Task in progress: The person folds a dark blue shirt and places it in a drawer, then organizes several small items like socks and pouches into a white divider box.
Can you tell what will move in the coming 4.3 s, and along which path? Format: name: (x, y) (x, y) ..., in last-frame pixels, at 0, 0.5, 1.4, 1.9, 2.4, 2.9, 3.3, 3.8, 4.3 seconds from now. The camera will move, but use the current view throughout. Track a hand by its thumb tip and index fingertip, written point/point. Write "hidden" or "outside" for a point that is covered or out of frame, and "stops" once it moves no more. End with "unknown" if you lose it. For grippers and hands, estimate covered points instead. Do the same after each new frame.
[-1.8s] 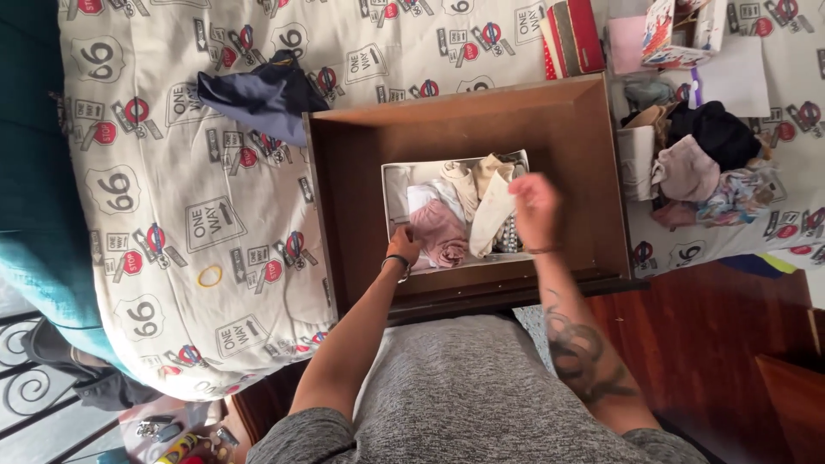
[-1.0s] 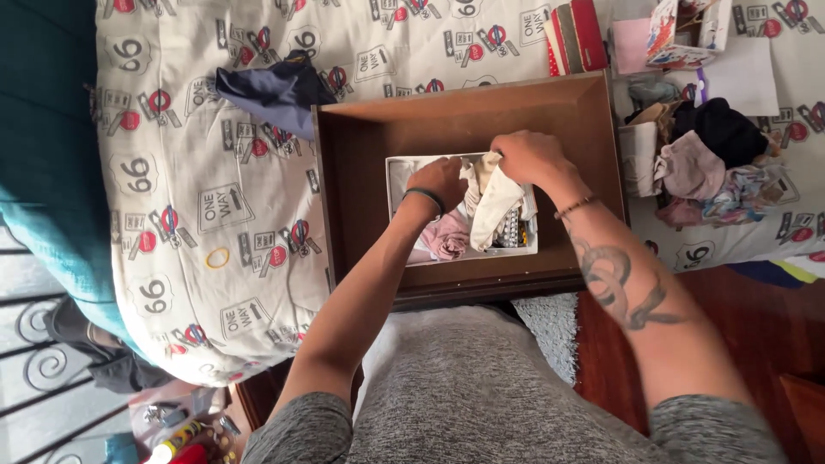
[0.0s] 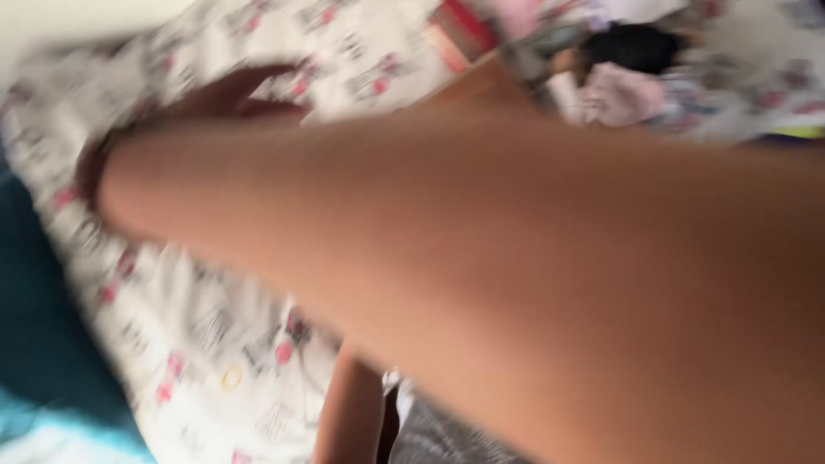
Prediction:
pink underwear: hidden hidden (404, 261) (430, 250) (394, 254) (397, 261) (363, 276) (405, 251) (392, 252)
white underwear: hidden hidden (390, 241) (405, 255) (383, 241) (384, 235) (405, 243) (392, 223) (394, 218)
left hand: (399, 238)/(393, 231) (422, 243)/(418, 235) (410, 267)/(403, 265) (413, 264)/(391, 267) (391, 263)/(393, 267) (394, 266)/(388, 276) (358, 276)/(352, 271) (402, 259)/(395, 262) (383, 264)/(378, 256)
right hand: (397, 154)/(399, 150) (442, 202)/(445, 197) (412, 289)/(412, 255) (431, 243)/(437, 241) (393, 262)/(399, 257) (425, 246)/(421, 237) (418, 250)/(424, 233) (413, 230)/(416, 230) (393, 256)/(403, 244)

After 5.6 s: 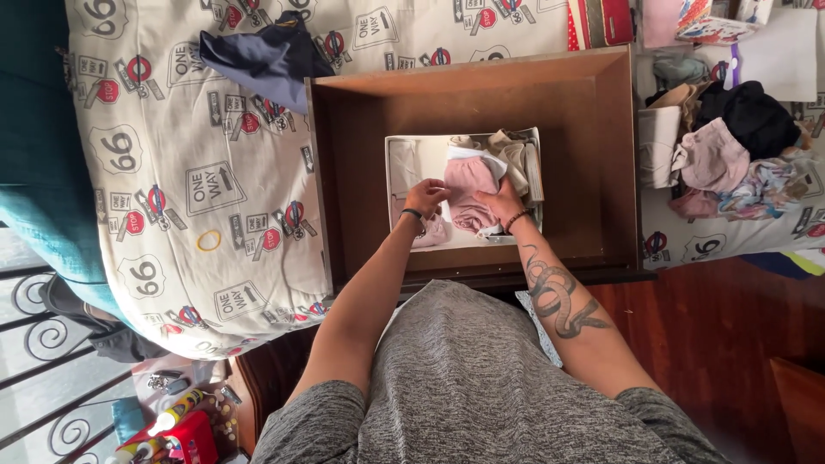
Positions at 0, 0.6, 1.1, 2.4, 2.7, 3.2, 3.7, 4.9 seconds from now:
pink underwear: (469, 193) (472, 193) (457, 197) (417, 219) (423, 218) (421, 234) stops
white underwear: (482, 160) (480, 161) (494, 170) (474, 187) (470, 192) (427, 192) (397, 190) (394, 195)
cream and beige garment: (511, 160) (511, 160) (511, 160) (511, 160) (511, 160) (511, 160) (511, 160) (482, 165)
white and orange medicine box: (534, 171) (534, 171) (534, 171) (534, 171) (534, 171) (534, 171) (531, 165) (495, 196)
bunch of pill blister packs: (519, 215) (519, 215) (519, 215) (519, 215) (519, 215) (519, 215) (519, 215) (527, 186)
left hand: (450, 194)/(443, 189) (468, 196)/(462, 195) (445, 193)/(443, 193) (399, 226)/(405, 212) (413, 228)/(413, 206) (415, 194)/(411, 181) (415, 210)/(405, 188) (480, 218)/(475, 217)
right hand: (469, 195)/(489, 169) (487, 198)/(501, 177) (471, 198)/(477, 190) (478, 205)/(495, 183) (480, 200)/(490, 194) (463, 194)/(467, 175) (525, 194)/(539, 177) (510, 212)/(514, 203)

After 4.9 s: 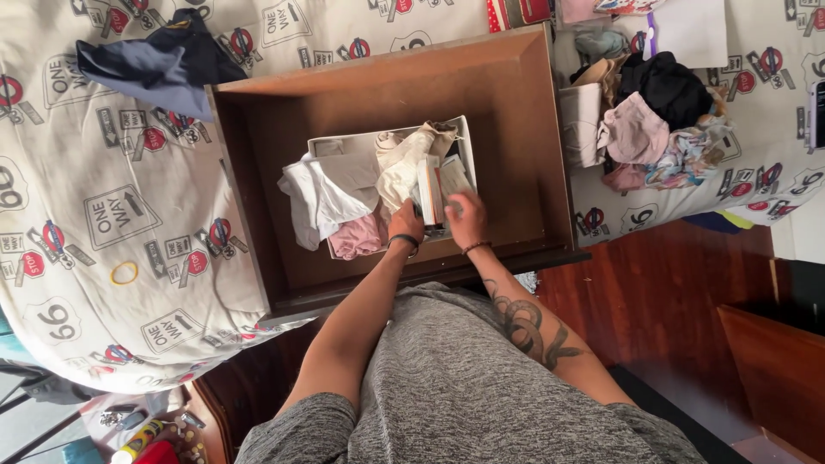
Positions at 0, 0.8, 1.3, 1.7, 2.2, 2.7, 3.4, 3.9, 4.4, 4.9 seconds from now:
white and orange medicine box: (431, 191) (408, 189) (406, 181) (401, 184) (404, 185) (409, 187) stops
bunch of pill blister packs: (455, 180) (438, 212) (430, 208) (428, 206) (428, 221) (424, 221) (423, 223) (420, 222) (425, 219) (432, 214)
left hand: (417, 215)/(413, 214) (402, 220)/(396, 211) (401, 214)/(394, 196) (398, 215)/(387, 197) (399, 216)/(394, 208) (410, 244)/(405, 206) (429, 247)/(407, 207) (428, 244)/(403, 207) (419, 232)/(399, 205) (430, 237)/(401, 202)
right hand: (446, 206)/(450, 197) (439, 216)/(458, 200) (426, 216)/(454, 193) (441, 205)/(443, 204) (437, 223)/(452, 189) (429, 228)/(441, 181) (428, 228)/(440, 182) (426, 232)/(440, 182) (430, 228)/(437, 192) (429, 216)/(441, 197)

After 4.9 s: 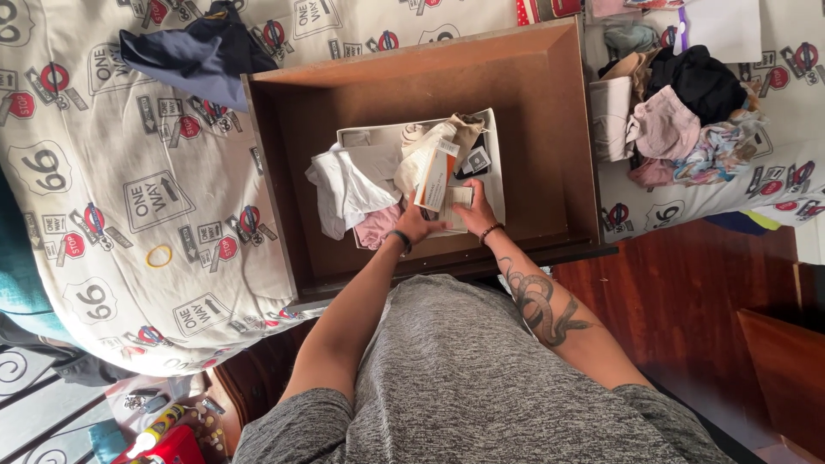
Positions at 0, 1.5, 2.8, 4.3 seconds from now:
white and orange medicine box: (436, 177) (443, 157) (536, 168) (516, 171)
bunch of pill blister packs: (459, 200) (470, 199) (502, 177) (488, 183)
left hand: (455, 225)/(425, 190) (451, 187)/(428, 169) (472, 198)/(471, 171) (469, 186)/(468, 183)
right hand: (452, 205)/(464, 186) (469, 197)/(477, 178) (504, 181)/(535, 166) (492, 194)/(513, 173)

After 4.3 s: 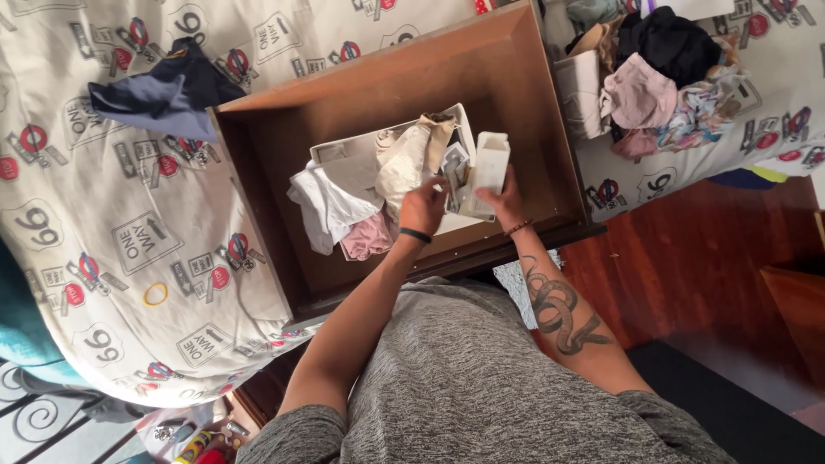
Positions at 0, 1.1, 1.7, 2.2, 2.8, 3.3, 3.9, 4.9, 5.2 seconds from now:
cream and beige garment: (410, 159) (410, 159) (408, 151) (411, 153) (412, 153) (409, 151) (400, 153) (358, 164) (358, 164)
white and orange medicine box: (490, 169) (509, 157) (510, 162) (508, 165) (508, 167) (507, 168) (478, 196) (488, 200) (483, 201)
bunch of pill blister packs: (464, 184) (479, 166) (478, 173) (479, 176) (479, 179) (478, 184) (452, 205) (460, 211) (456, 212)
left hand: (446, 190)/(446, 186) (436, 204)/(432, 204) (428, 179)/(429, 176) (425, 176)/(429, 172) (419, 178)/(424, 176) (419, 168)/(416, 159) (431, 159)/(416, 130) (432, 185)/(434, 173) (455, 172)/(439, 150)
right hand: (469, 195)/(488, 171) (488, 174)/(512, 156) (488, 177)/(511, 160) (489, 183)/(510, 165) (490, 186)/(511, 168) (488, 188)/(508, 168) (470, 215)/(482, 182) (473, 223)/(472, 184) (471, 222)/(466, 182)

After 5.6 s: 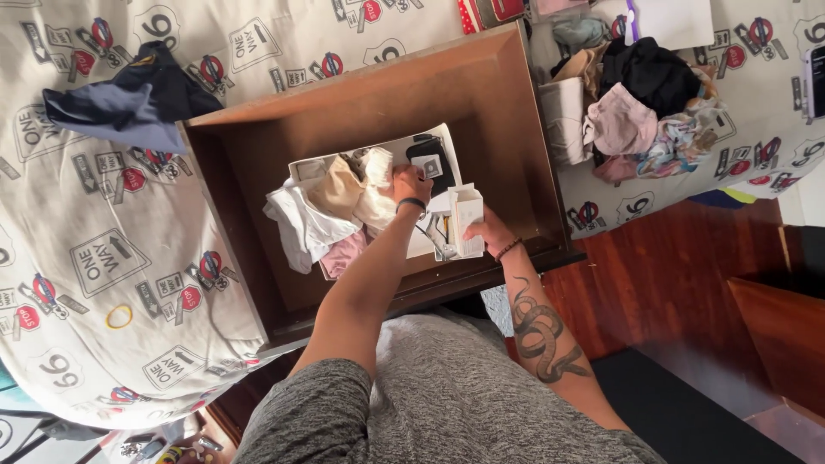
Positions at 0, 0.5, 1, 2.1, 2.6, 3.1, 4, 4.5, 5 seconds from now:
white and orange medicine box: (469, 223) (473, 225) (464, 215) (454, 208) (458, 211) (437, 212) (446, 211) (444, 206) (442, 202)
bunch of pill blister packs: (441, 235) (444, 238) (433, 224) (426, 232) (423, 231) (423, 231) (426, 231) stops
black pouch with silver packet: (429, 166) (429, 168) (362, 199) (351, 211) (349, 216) (352, 216) (351, 215) (346, 215) (344, 218)
left hand: (430, 184)/(423, 179) (429, 177)/(420, 167) (373, 198)/(358, 200) (362, 208)/(347, 209) (358, 213)/(344, 212) stops
right hand: (454, 246)/(453, 203) (456, 248)/(454, 206) (449, 237)/(458, 198) (449, 218)/(465, 176) (457, 224)/(469, 184) (412, 242)/(442, 193) (425, 241)/(460, 189) (416, 242)/(448, 187) (429, 242)/(441, 193)

